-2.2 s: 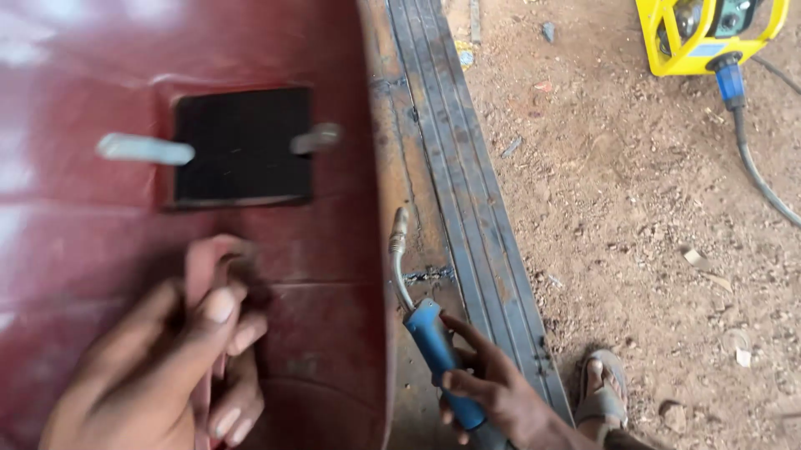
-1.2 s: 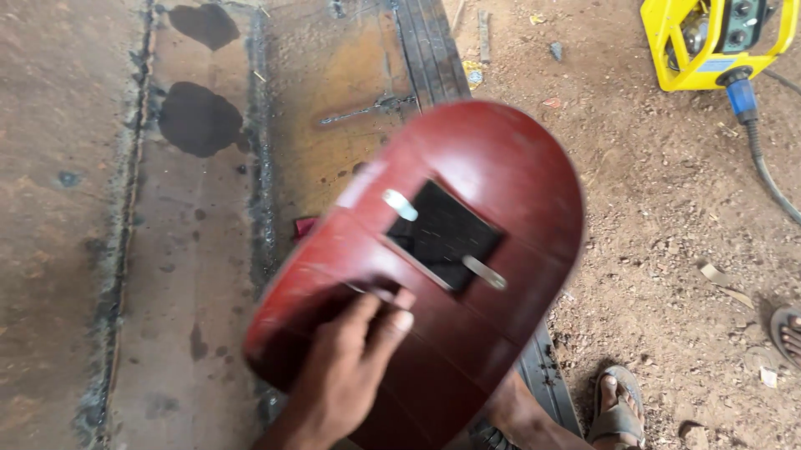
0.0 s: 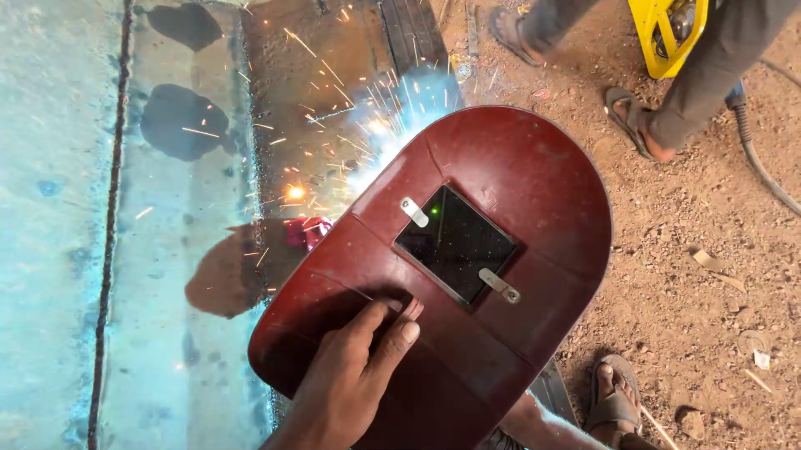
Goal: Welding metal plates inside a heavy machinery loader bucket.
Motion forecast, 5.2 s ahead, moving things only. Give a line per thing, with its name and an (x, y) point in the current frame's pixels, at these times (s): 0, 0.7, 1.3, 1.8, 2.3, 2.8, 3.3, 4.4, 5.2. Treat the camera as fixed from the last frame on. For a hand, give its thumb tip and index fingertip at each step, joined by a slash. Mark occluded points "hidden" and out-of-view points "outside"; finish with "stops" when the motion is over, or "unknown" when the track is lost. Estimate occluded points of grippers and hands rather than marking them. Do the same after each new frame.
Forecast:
maroon handheld welding shield: (432, 285) (429, 284) (430, 284) (426, 278) (419, 275) (424, 277) (421, 275) (421, 275) (421, 267)
right hand: (480, 387)/(471, 370) (491, 390)/(476, 377) (473, 380)/(465, 367) (478, 408)/(467, 386) (467, 380)/(458, 365) (466, 382)/(459, 365) (479, 370)/(467, 356) (488, 362)/(469, 357) (472, 418)/(453, 399)

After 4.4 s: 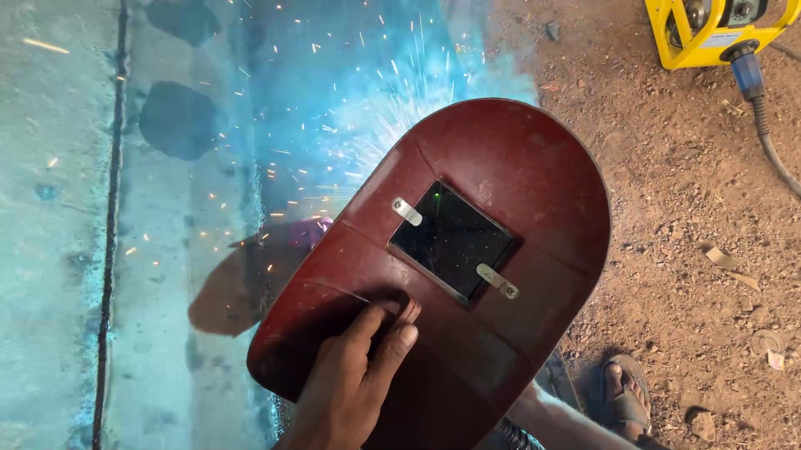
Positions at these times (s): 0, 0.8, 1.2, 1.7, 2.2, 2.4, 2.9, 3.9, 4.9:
maroon handheld welding shield: (431, 278) (431, 270) (429, 272) (432, 265) (432, 264) (410, 251) (306, 156) (198, 273) (193, 81)
blue-handled MIG welding torch: hidden hidden hidden hidden hidden hidden (456, 321) (610, 256) (430, 341)
left hand: (409, 325)/(408, 304) (409, 321)/(408, 305) (407, 319)/(403, 308) (407, 313)/(401, 306) (406, 319)/(406, 300) (390, 305)/(387, 284) (326, 208)/(335, 217) (210, 322)/(226, 316) (234, 129)/(265, 124)
right hand: (496, 360)/(476, 354) (480, 416)/(460, 397) (492, 415)/(476, 392) (484, 416)/(471, 387) (477, 364)/(469, 338) (467, 353)/(460, 319) (496, 367)/(463, 305) (648, 284)/(606, 256) (424, 325)/(420, 279)

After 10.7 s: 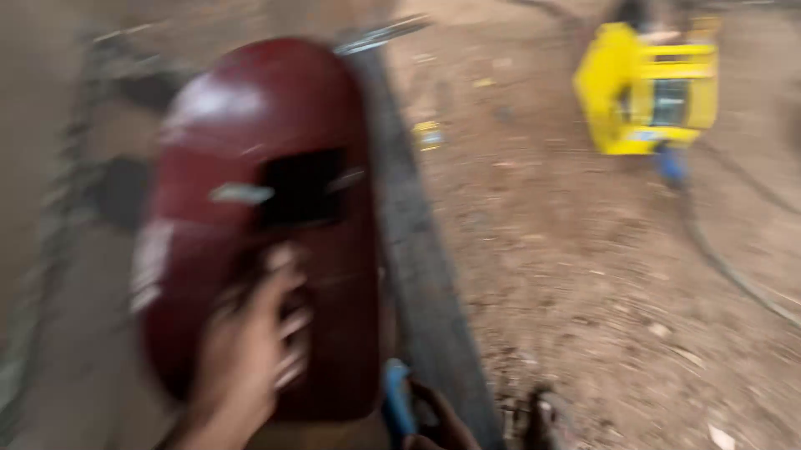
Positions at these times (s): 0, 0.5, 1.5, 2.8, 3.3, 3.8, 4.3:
maroon handheld welding shield: (263, 234) (261, 256) (296, 264) (384, 308) (375, 318) (388, 317) (392, 322)
blue-handled MIG welding torch: (398, 394) (390, 394) (396, 414) hidden hidden hidden hidden
left hand: (276, 255)/(289, 289) (265, 267)/(284, 297) (304, 284)/(312, 316) (358, 327)/(358, 333) (353, 337)/(351, 341) (361, 332)/(360, 338) (362, 338)/(357, 339)
right hand: (407, 428)/(417, 388) (390, 418)/(411, 379) (392, 417)/(410, 375) unknown

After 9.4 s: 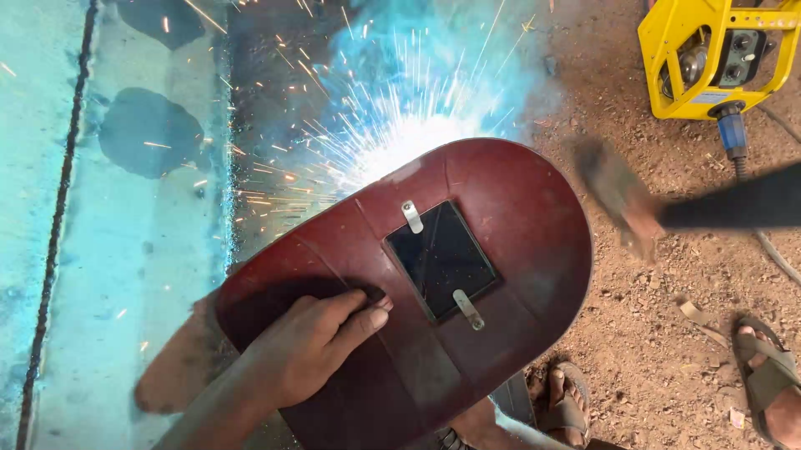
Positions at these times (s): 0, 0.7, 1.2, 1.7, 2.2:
maroon handheld welding shield: (407, 295) (242, 208) (262, 210) (277, 206) (273, 204)
left hand: (378, 317)/(369, 301) (254, 238)/(280, 250) (273, 235)/(295, 250) (284, 232)/(305, 254) (281, 232)/(304, 253)

